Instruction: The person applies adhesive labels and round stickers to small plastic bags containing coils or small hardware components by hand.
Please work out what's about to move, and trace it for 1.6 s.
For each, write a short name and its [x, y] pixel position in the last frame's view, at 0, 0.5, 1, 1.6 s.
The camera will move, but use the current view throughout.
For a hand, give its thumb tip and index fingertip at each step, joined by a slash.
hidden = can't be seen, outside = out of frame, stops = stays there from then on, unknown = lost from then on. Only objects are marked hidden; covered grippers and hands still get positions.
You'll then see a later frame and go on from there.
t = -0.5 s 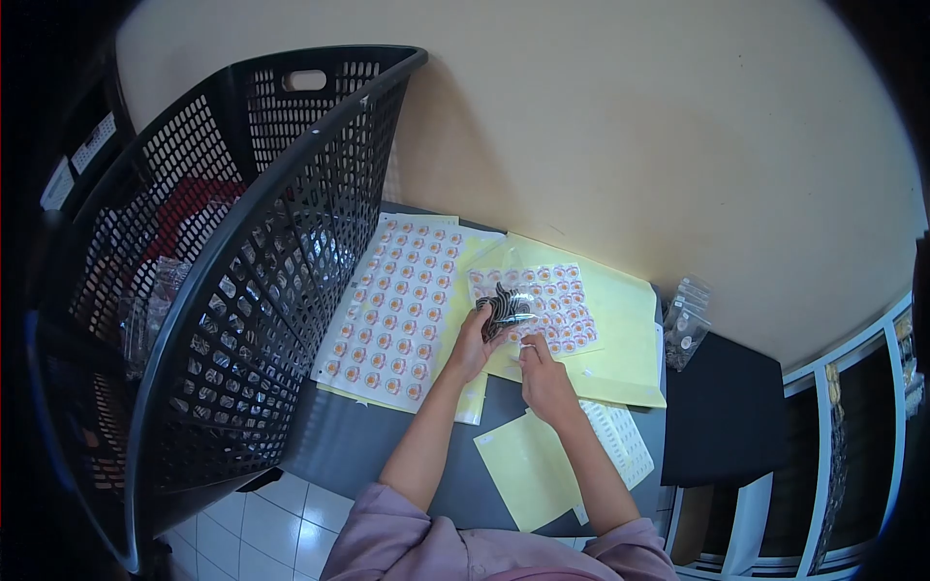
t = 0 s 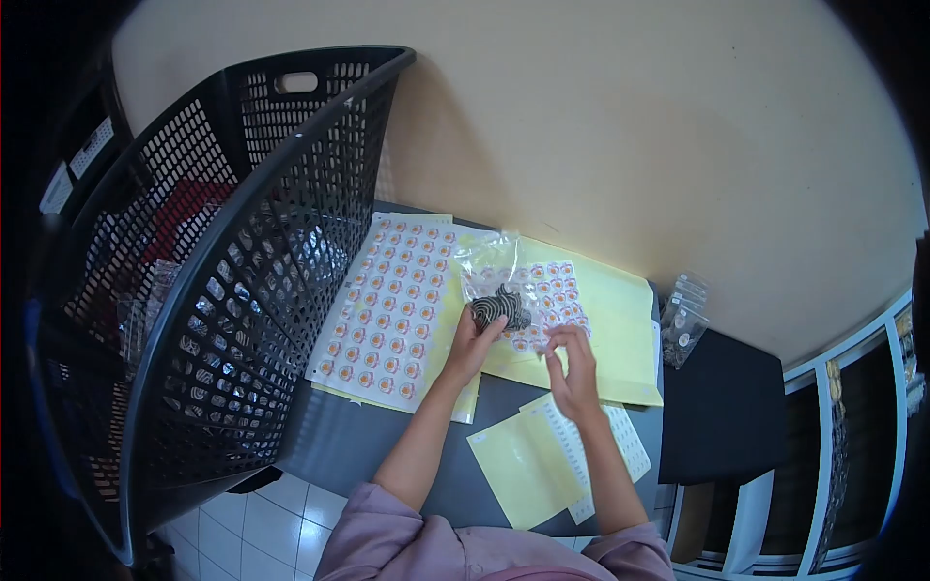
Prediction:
clear zip bag with dark coils: [494, 288] [546, 330] [558, 347] [620, 369]
round white and orange sticker: [543, 349] [575, 337] [575, 374] [635, 389]
left hand: [498, 313]/[493, 302] [548, 379]/[538, 319] [561, 416]/[550, 340] [618, 432]/[611, 357]
right hand: [548, 351]/[552, 347] [591, 339]/[599, 329] [595, 373]/[605, 363] [631, 401]/[654, 369]

